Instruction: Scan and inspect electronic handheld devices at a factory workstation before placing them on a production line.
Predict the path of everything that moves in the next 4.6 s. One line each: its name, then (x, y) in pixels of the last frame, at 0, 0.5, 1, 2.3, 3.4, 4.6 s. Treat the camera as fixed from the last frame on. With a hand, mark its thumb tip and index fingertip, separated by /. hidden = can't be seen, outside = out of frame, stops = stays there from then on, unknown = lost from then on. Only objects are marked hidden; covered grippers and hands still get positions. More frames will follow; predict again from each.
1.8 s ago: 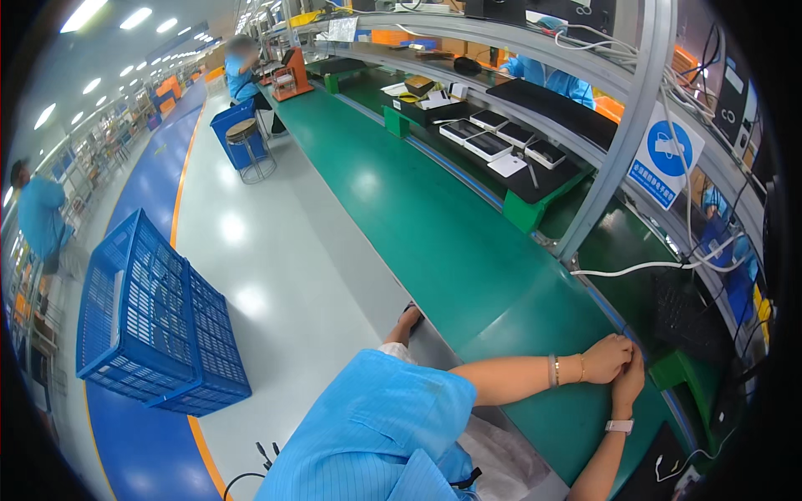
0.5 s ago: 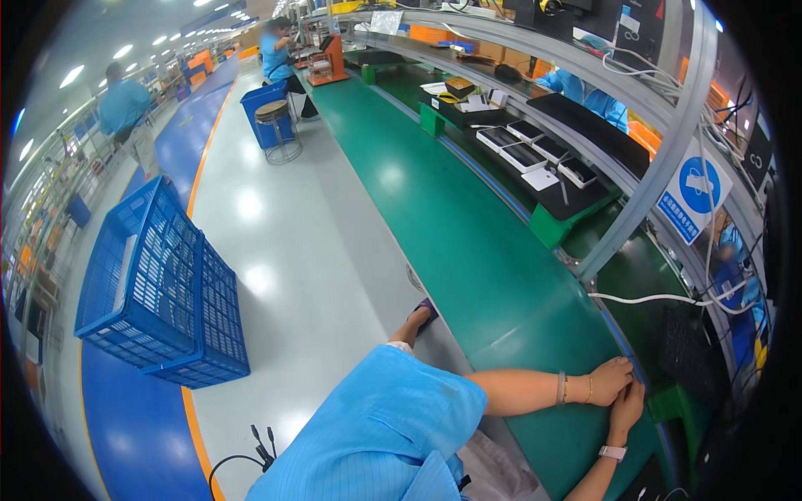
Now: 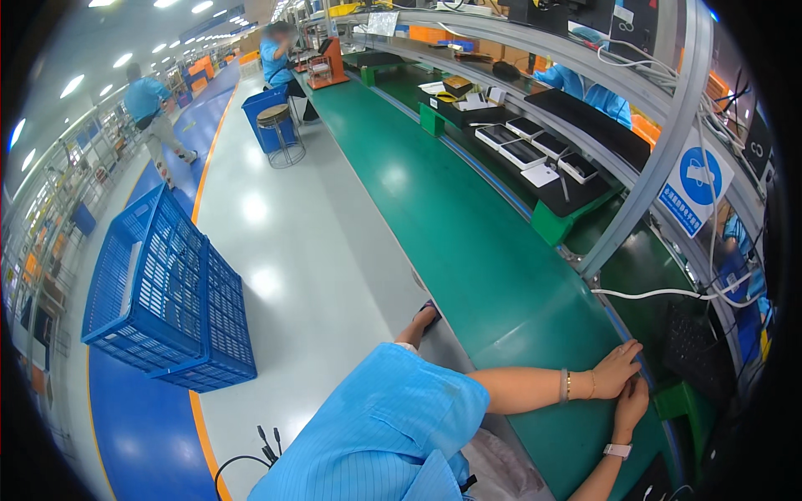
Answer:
right hand: (629, 383)/(630, 383) (629, 382)/(631, 383) (629, 388)/(632, 386) (615, 375)/(633, 365) unknown

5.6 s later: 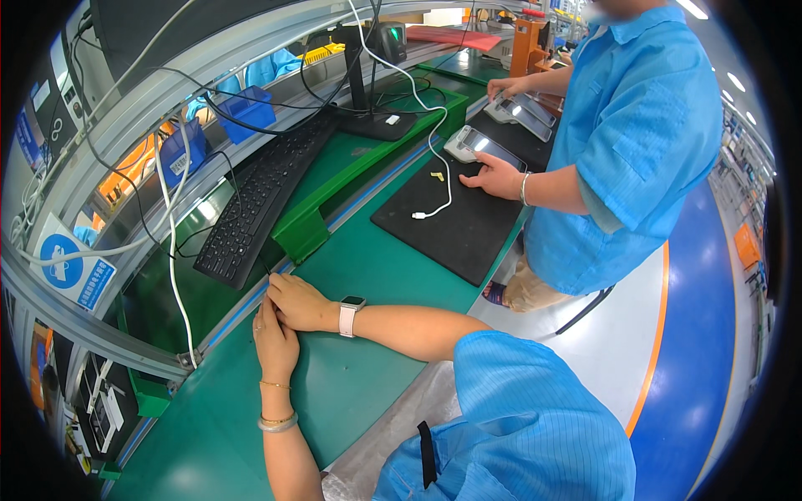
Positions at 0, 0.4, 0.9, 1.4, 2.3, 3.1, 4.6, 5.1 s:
left hand: (282, 320)/(268, 294) (283, 320)/(268, 295) (281, 319)/(260, 292) (284, 315)/(264, 291) (286, 317)/(261, 286) (297, 304)/(261, 278) stops

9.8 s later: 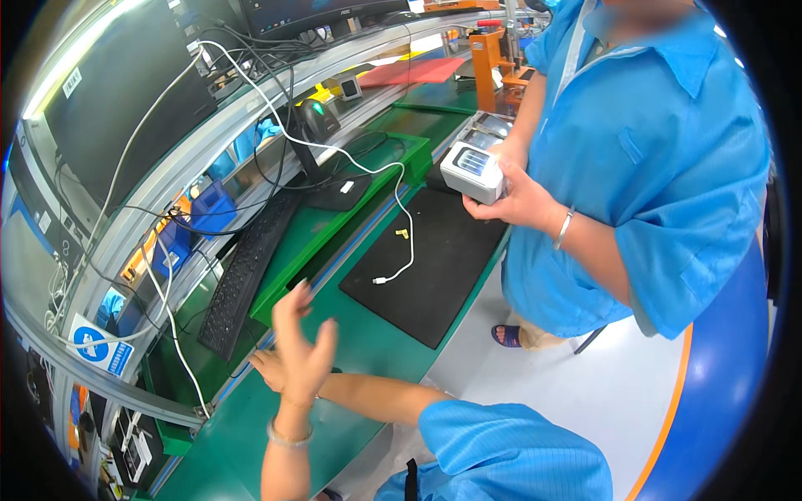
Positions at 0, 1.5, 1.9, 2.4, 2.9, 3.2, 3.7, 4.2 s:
white handheld payment terminal: (479, 169) (205, 403) (189, 432) (213, 468) (214, 467) (228, 451) (227, 465) (230, 467)
left hand: (326, 324)/(302, 283) (269, 415)/(186, 407) (192, 465)/(165, 425) (179, 471)/(180, 419) (181, 465)/(184, 417) (198, 460)/(228, 415) (204, 498)/(209, 429) (208, 500)/(214, 432)

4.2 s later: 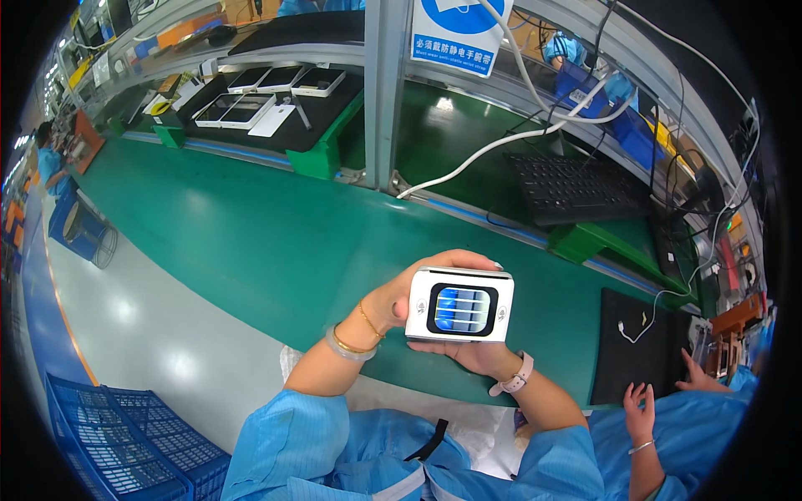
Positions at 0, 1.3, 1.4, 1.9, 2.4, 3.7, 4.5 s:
white handheld payment terminal: (459, 307) (456, 306) (455, 306) (454, 308) (455, 314) (454, 297) (447, 277)
left hand: (388, 309)/(493, 262) (389, 305)/(492, 270) (399, 299)/(490, 269) (391, 303)/(492, 270) (382, 315)/(496, 271) (394, 306)/(474, 219) (398, 255)/(454, 197)

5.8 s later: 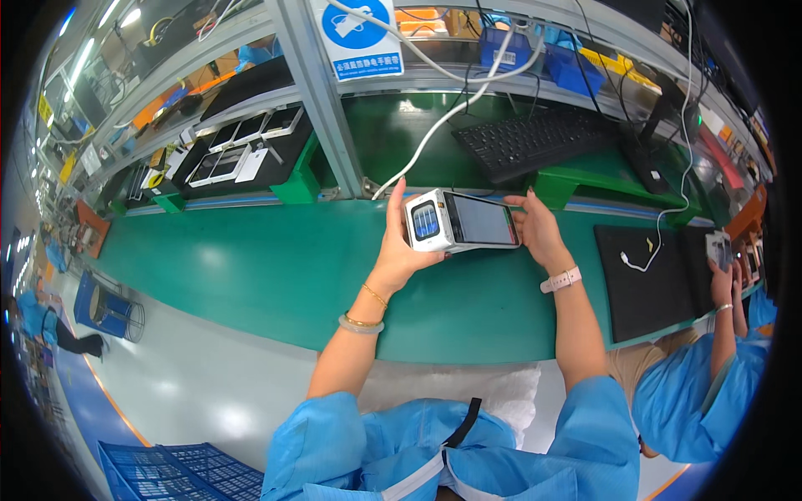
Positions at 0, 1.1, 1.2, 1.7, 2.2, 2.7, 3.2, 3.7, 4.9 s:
white handheld payment terminal: (459, 222) (467, 243) stops
left hand: (443, 258)/(403, 179) (480, 278)/(451, 231) (478, 279)/(449, 232) (481, 276)/(451, 232) (479, 275)/(449, 229) (478, 276)/(452, 231) (475, 271)/(446, 226) (469, 266)/(442, 224) (475, 268)/(446, 224)
right hand: (530, 190)/(504, 201) (446, 309)/(451, 267) (462, 276)/(471, 235) (459, 285)/(471, 239) (460, 283)/(468, 240) (450, 296)/(456, 252) (448, 298)/(456, 258) (448, 296)/(448, 269) (478, 262)/(489, 225)

